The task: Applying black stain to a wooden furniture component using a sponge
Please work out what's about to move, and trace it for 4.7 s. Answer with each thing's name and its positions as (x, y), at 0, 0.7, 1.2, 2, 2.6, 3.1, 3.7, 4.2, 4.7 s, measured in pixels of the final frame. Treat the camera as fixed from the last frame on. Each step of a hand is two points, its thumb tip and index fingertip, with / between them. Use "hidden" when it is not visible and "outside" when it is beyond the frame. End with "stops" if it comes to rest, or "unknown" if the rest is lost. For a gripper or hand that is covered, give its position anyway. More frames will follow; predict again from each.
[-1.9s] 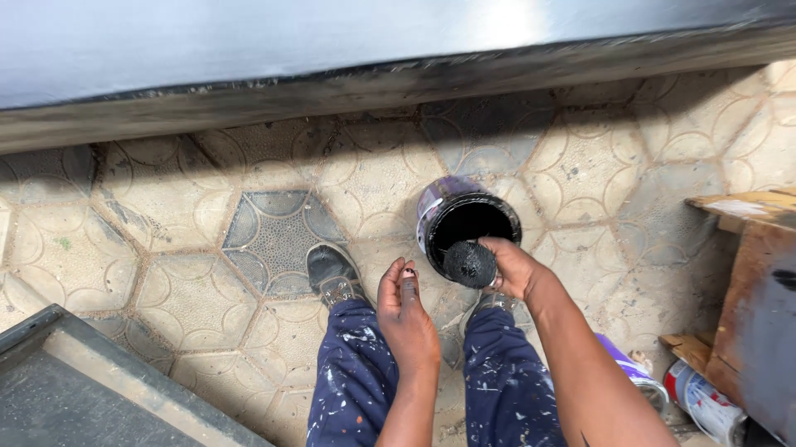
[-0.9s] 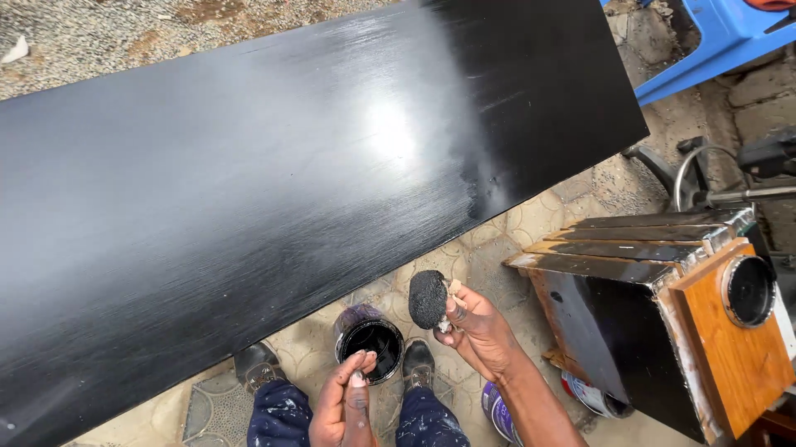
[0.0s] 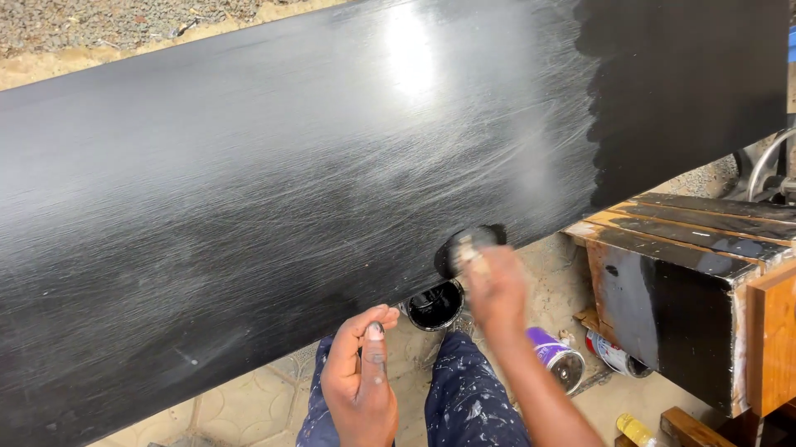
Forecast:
black-stained round sponge pad: (468, 251) (628, 191) (479, 244) (445, 241) (328, 273) (667, 137) (512, 167) (335, 233) (482, 351)
left hand: (378, 326)/(393, 308) (495, 337)/(501, 321) (450, 340)/(462, 325) (508, 323)/(517, 304) (547, 331)/(554, 309) (535, 296)/(551, 283) (589, 309)/(575, 264) (571, 434)/(576, 374) (449, 438)/(466, 430)
right hand: (473, 269)/(474, 255) (627, 192)/(629, 192) (489, 255)/(489, 253) (456, 245)/(459, 260) (423, 294)/(495, 304) (661, 138)/(669, 128) (525, 173)/(521, 169) (345, 236)/(342, 224) (488, 352)/(489, 335)

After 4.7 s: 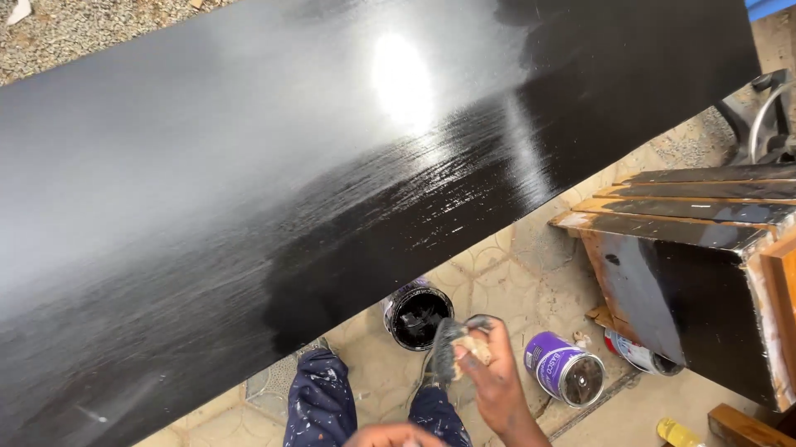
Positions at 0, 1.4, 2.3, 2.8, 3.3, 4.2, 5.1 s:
black-stained round sponge pad: (455, 349) (497, 301) (468, 287) (472, 299) (474, 299) (467, 298) (470, 287)
left hand: outside/(442, 446) (478, 344)/(463, 326) (488, 331)/(472, 307) (477, 325)/(459, 306) (471, 327)/(455, 310) (473, 329)/(458, 313) (485, 331)/(469, 313)
right hand: (460, 349)/(463, 330) (500, 301)/(506, 306) (469, 290)/(473, 288) (476, 295)/(476, 290) (477, 295)/(478, 294) (472, 294)/(478, 294) (475, 295)/(477, 285)

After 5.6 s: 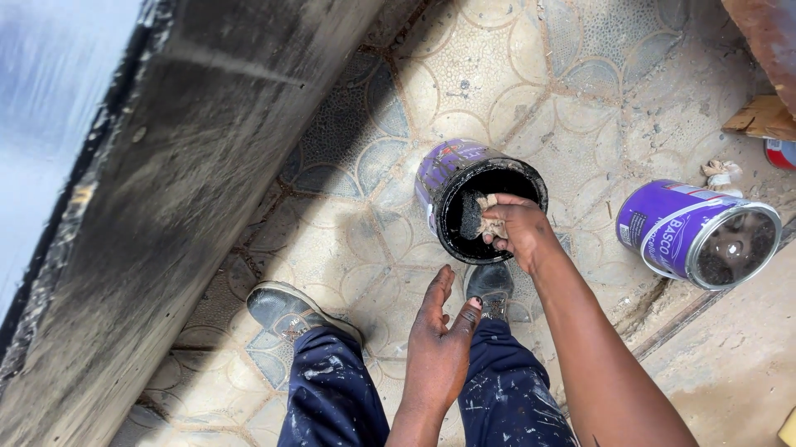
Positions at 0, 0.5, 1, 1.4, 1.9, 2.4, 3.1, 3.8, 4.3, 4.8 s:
black-stained round sponge pad: (479, 217) (478, 236) (484, 267) hidden hidden hidden hidden hidden hidden hidden
left hand: (474, 303)/(447, 268) (466, 305)/(442, 272) (416, 357)/(421, 317) unknown
right hand: (486, 211)/(492, 198) (487, 223)/(483, 217) (490, 261)/(462, 256) unknown

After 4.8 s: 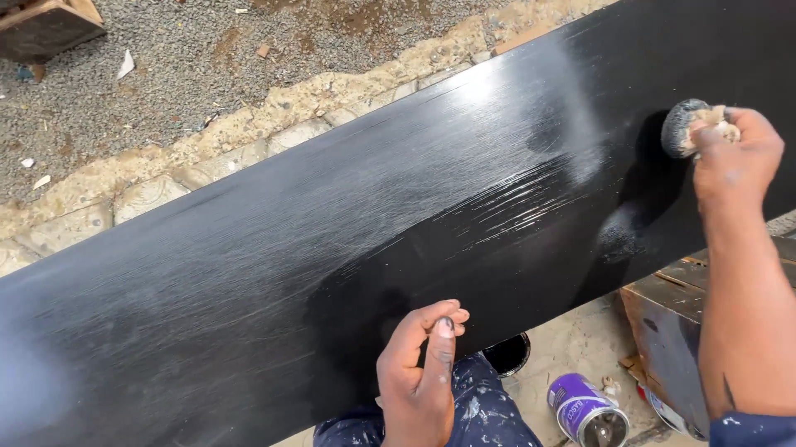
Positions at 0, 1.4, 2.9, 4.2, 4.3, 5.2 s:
black-stained round sponge pad: (692, 129) (365, 229) (240, 249) (492, 343) (490, 337) (491, 349)
left hand: (444, 324)/(460, 306) (338, 325)/(345, 297) (268, 389)/(262, 341) (497, 411)/(487, 391) (500, 412)/(490, 391) (492, 405)/(482, 387)
right hand: (695, 126)/(707, 115) (373, 244)/(371, 231) (237, 247)/(249, 228) (492, 347)/(501, 341) (489, 341)/(497, 335) (500, 348)/(504, 350)

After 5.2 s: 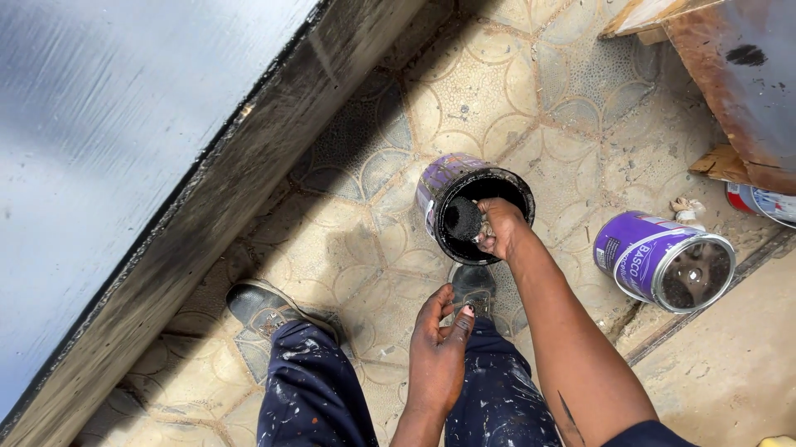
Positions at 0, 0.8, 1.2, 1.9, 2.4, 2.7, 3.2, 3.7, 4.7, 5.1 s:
black-stained round sponge pad: (465, 220) (467, 203) (465, 208) (471, 236) (470, 236) (471, 211) (468, 205) (470, 223) (486, 253) (527, 314)
left hand: (467, 309)/(450, 283) (478, 319)/(449, 285) (473, 314)/(446, 283) (474, 313)/(451, 285) (458, 313)/(441, 283) (472, 325)/(457, 285) (481, 322)/(464, 287) (481, 313)/(466, 283) (456, 339)/(445, 303) (427, 419)/(473, 432)
right hand: (480, 214)/(486, 213) (468, 211)/(479, 199) (471, 207)/(480, 196) (473, 217)/(478, 217) (475, 219)/(480, 220) (471, 213)/(488, 200) (467, 213)/(478, 197) (485, 218)/(482, 214) (482, 232)/(472, 239) (527, 270)/(513, 277)

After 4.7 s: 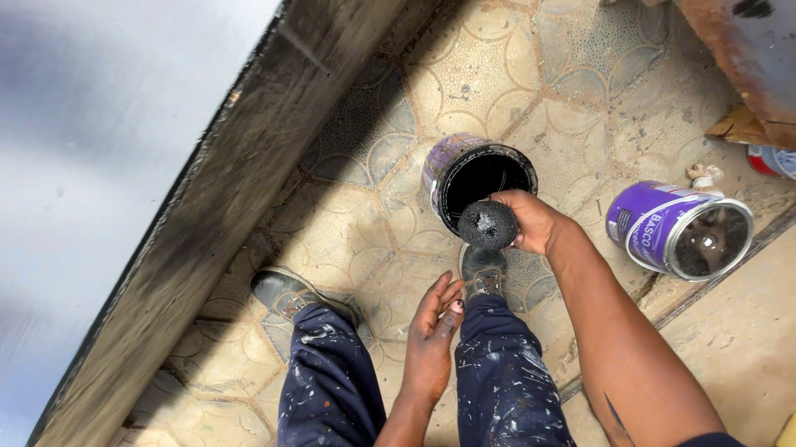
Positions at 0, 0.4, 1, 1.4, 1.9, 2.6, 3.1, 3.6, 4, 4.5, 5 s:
black-stained round sponge pad: (488, 225) (520, 275) (536, 342) (519, 391) outside hidden hidden hidden hidden hidden hidden
left hand: (458, 304)/(448, 273) (424, 368)/(468, 380) outside/(414, 418) outside/(405, 444) outside outside unknown
right hand: (483, 205)/(474, 213) (519, 234)/(506, 241) (564, 328)/(501, 289) (560, 430)/(498, 321) outside/(283, 356) unknown

